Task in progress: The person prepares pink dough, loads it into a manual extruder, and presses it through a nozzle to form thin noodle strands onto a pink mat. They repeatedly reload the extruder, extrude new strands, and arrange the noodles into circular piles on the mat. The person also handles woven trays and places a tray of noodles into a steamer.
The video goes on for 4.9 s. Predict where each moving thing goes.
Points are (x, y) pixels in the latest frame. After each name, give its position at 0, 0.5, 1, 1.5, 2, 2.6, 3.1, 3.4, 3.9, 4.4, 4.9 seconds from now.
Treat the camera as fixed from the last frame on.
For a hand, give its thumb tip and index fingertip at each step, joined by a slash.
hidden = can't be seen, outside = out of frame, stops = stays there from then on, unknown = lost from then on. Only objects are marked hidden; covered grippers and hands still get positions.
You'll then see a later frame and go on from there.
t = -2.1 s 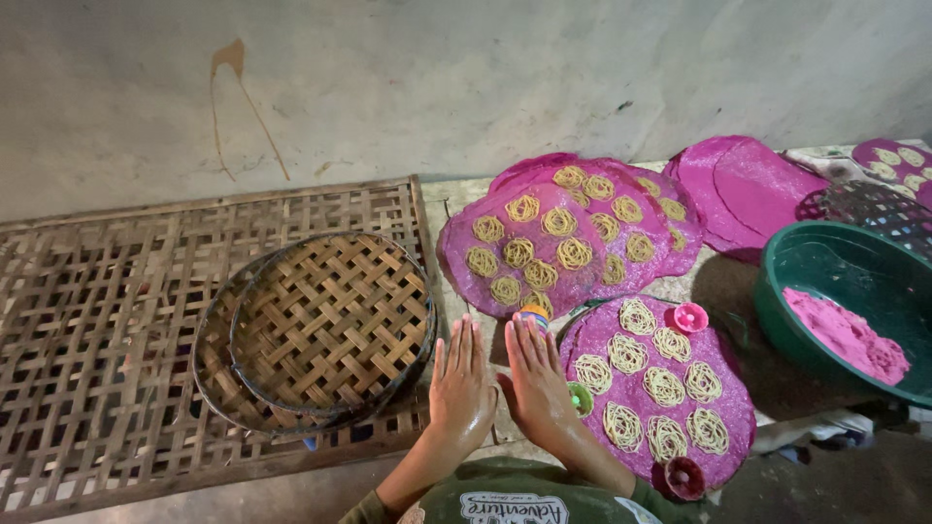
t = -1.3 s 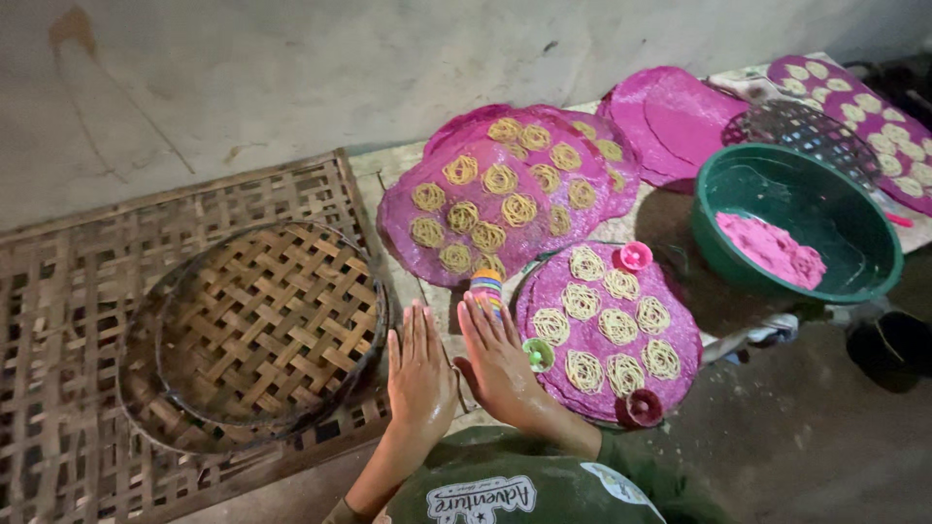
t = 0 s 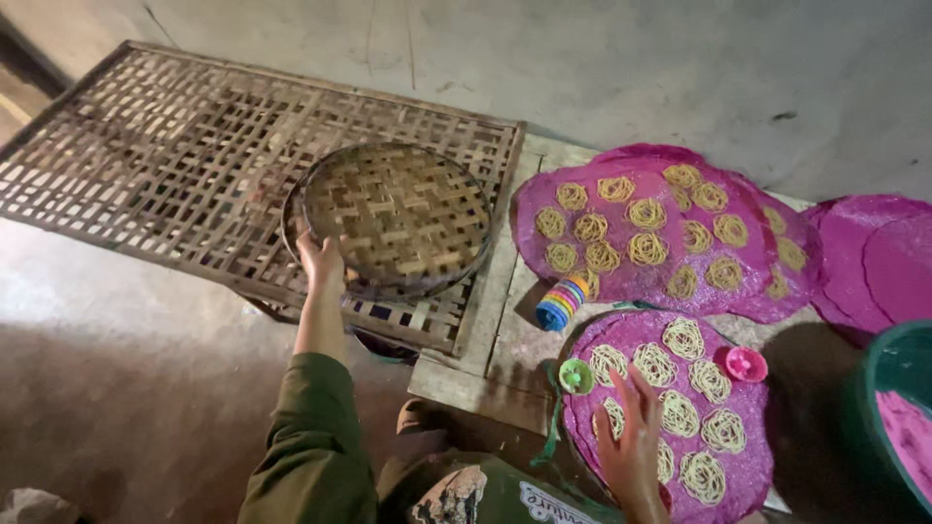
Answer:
round woven bamboo tray: (396, 215) (635, 330) (671, 416) (690, 399) stops
pink mat with noodle nests: outside outside outside outside outside outside outside outside outside outside (763, 404)
left hand: (331, 221)/(310, 214) (509, 329)/(502, 292) (572, 399)/(571, 358) (551, 368)/(546, 322) (764, 455)/(762, 407) outside outside outside outside outside (659, 365)/(638, 344)
right hand: (596, 405)/(613, 374) (754, 436)/(769, 413) (774, 497)/(806, 485) (758, 502)/(811, 499) outside outside outside outside outside unknown

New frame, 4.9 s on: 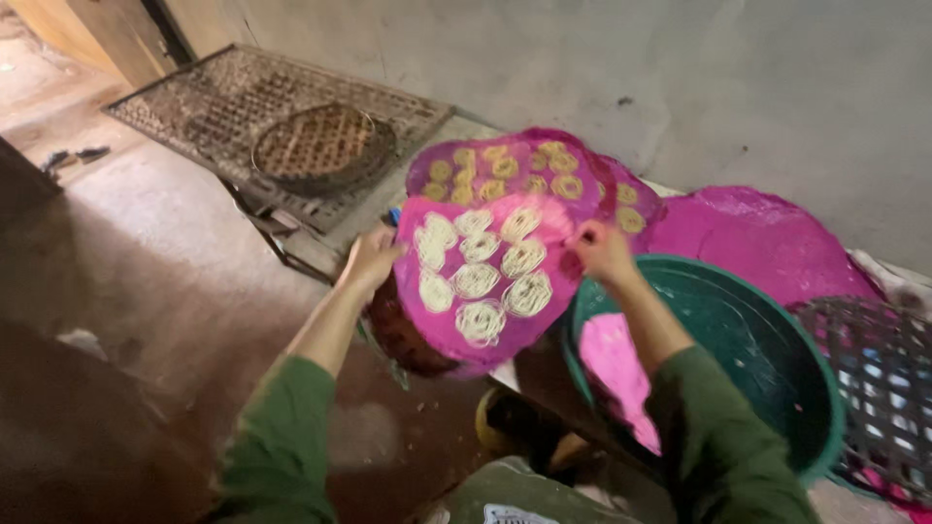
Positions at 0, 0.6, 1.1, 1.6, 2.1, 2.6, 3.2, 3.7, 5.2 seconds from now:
pink mat with noodle nests: (481, 274) (451, 296) (457, 300) stops
small blue plastic mold: (396, 222) (396, 222) (397, 220) (396, 224) (424, 260) (426, 334) (400, 347) stops
small dark purple plastic mold: hidden hidden hidden (409, 229) (426, 267) (399, 308) (436, 306) (564, 333) (574, 338)
small light green plastic mold: hidden hidden hidden hidden hidden hidden (433, 312) (451, 259) (453, 268)
left hand: (420, 239)/(416, 228) (392, 302)/(375, 290) (421, 223)/(392, 196) (418, 237)/(410, 204) (422, 291)/(433, 227) (395, 331)/(411, 259) (421, 326)/(443, 280) (447, 270)/(446, 234) (270, 181)/(262, 176)
right hand: (560, 231)/(564, 235) (527, 267)/(538, 250) (443, 249)/(449, 239) (464, 284)/(466, 275) (438, 271)/(448, 262) (440, 340)/(443, 333) (449, 314)/(454, 294) (579, 338)/(587, 334) (590, 348)/(609, 342)

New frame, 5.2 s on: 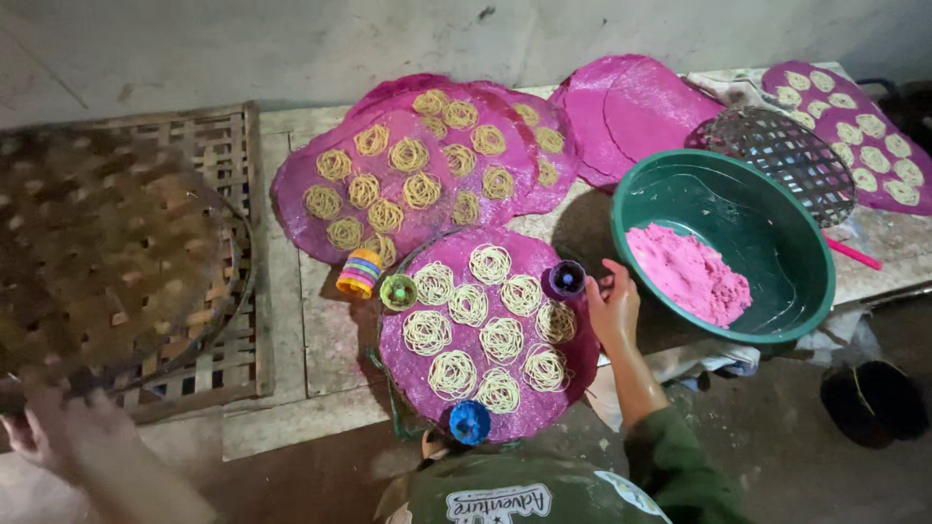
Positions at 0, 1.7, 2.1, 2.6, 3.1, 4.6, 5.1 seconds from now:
round woven bamboo tray: (95, 255) (505, 428) stops
pink mat with noodle nests: (878, 157) (878, 157) (878, 157) (858, 164) (834, 168) (443, 305) (439, 328)
left hand: (46, 381)/(6, 382) (546, 297)/(532, 261) (831, 225)/(849, 191) (817, 204)/(792, 200) (783, 190)/(765, 191) (352, 352)/(346, 368) (380, 398)/(344, 405)
right hand: (588, 278)/(598, 262) (776, 368)/(755, 350) (904, 291)/(888, 278) outside (896, 156)/(902, 149) (480, 212)/(491, 210) (490, 263)/(487, 254)

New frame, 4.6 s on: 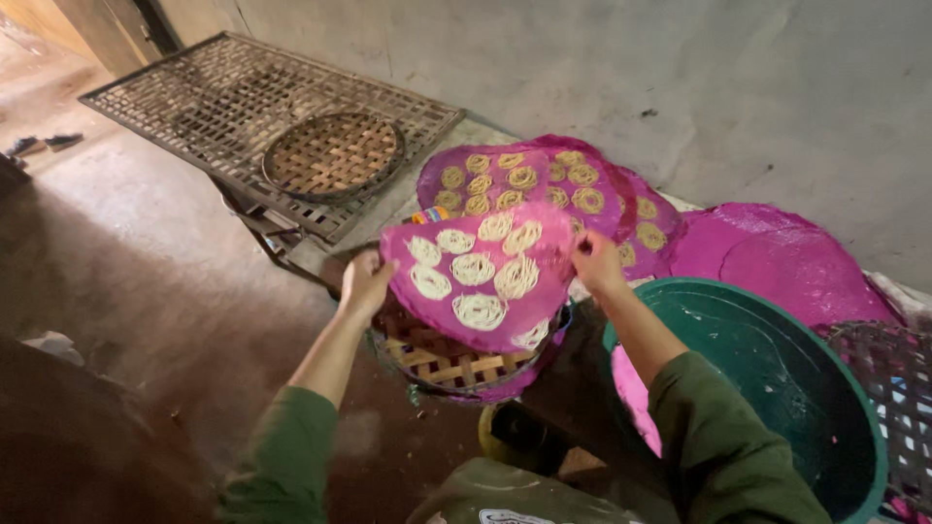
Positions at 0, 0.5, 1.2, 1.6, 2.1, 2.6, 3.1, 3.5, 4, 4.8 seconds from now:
pink mat with noodle nests: (478, 274) (469, 300) (467, 314) stops
small orange plastic mold: hidden (418, 223) (418, 223) (429, 231) (435, 213) (477, 227) (486, 233) (493, 225) (514, 402) (476, 399)
small maroon plastic mold: hidden hidden (434, 226) (442, 233) (423, 249) (397, 271) (382, 327) (383, 304) stops
small pink plastic mold: hidden hidden (431, 229) (439, 235) hidden hidden hidden (491, 236) stops
left hand: (404, 256)/(395, 266) (400, 312)/(382, 304) (404, 260)/(394, 247) (449, 246)/(436, 223) (441, 255)/(451, 189) (399, 302)/(405, 223) (381, 358)/(394, 282) (386, 334)/(385, 262) (384, 291)/(381, 255) (340, 190)/(332, 188)
right hand: (552, 234)/(562, 239) (541, 285)/(547, 282) (589, 369)/(616, 356) (574, 373)/(586, 361) (479, 256)/(494, 243) (494, 229)/(498, 223) (507, 237)/(507, 224) (514, 237)/(517, 221) (536, 415)/(538, 403) (527, 405)/(543, 390)

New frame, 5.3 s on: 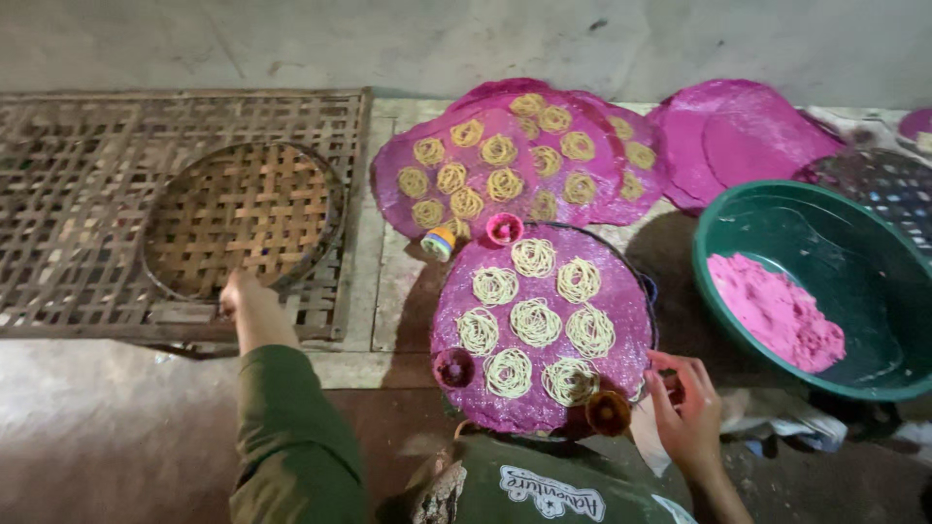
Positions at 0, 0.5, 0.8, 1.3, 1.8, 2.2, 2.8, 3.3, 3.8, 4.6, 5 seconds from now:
round woven bamboo tray: (243, 218) (230, 183) (511, 233) (447, 193) (456, 243) (541, 316) (575, 316) stops
pink mat with noodle nests: (917, 134) (917, 134) (917, 134) (917, 134) (917, 134) (917, 134) (917, 134) (917, 134) (917, 134) outside outside
small pink plastic mold: (504, 229) (504, 229) (528, 231) (562, 235) (594, 238) hidden hidden hidden hidden hidden hidden
left hand: (254, 259)/(236, 266) (223, 242)/(204, 246) (382, 283)/(376, 257) (351, 290)/(341, 251) (356, 311)/(350, 282) (431, 326)/(413, 299) (395, 297)/(365, 272) (610, 327)/(592, 298) outside (816, 367)/(796, 350) outside
right hand: (652, 376)/(652, 357) (665, 347)/(661, 332) (668, 256)/(648, 241) (507, 195)/(504, 192) (612, 219)/(612, 208) (664, 318)/(661, 304) (669, 361)/(694, 325) outside/(930, 478) outside outside outside

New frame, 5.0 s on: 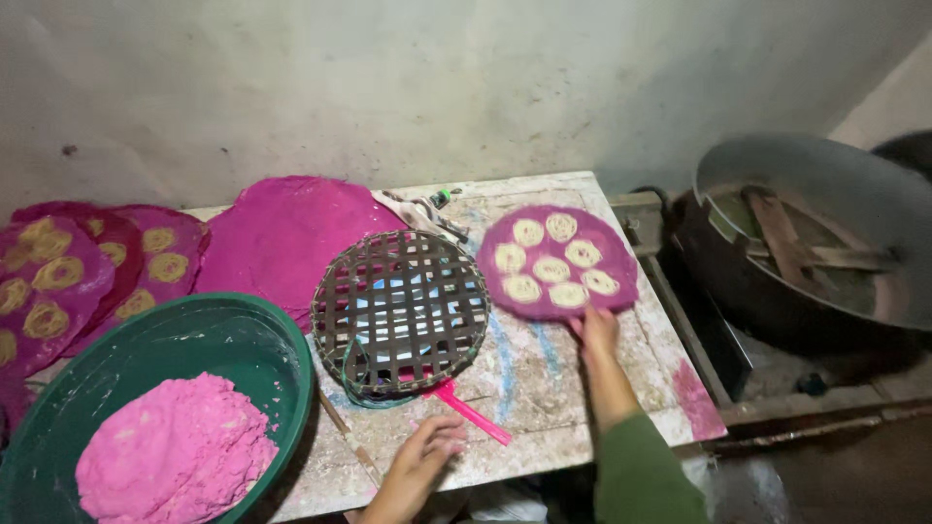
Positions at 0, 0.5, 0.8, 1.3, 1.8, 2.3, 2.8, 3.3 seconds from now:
pink mat with noodle nests: (555, 263) (618, 386) (622, 384) (578, 366) outside outside outside outside
left hand: (451, 445)/(460, 426) (545, 346)/(529, 321) (556, 331)/(540, 322) (448, 307)/(445, 301) outside outside outside outside
right hand: (587, 294)/(582, 296) (693, 441)/(693, 440) (683, 431)/(682, 436) (687, 333)/(691, 338) (38, 337)/(36, 341) outside (56, 384)/(67, 368) (117, 359)/(128, 359)

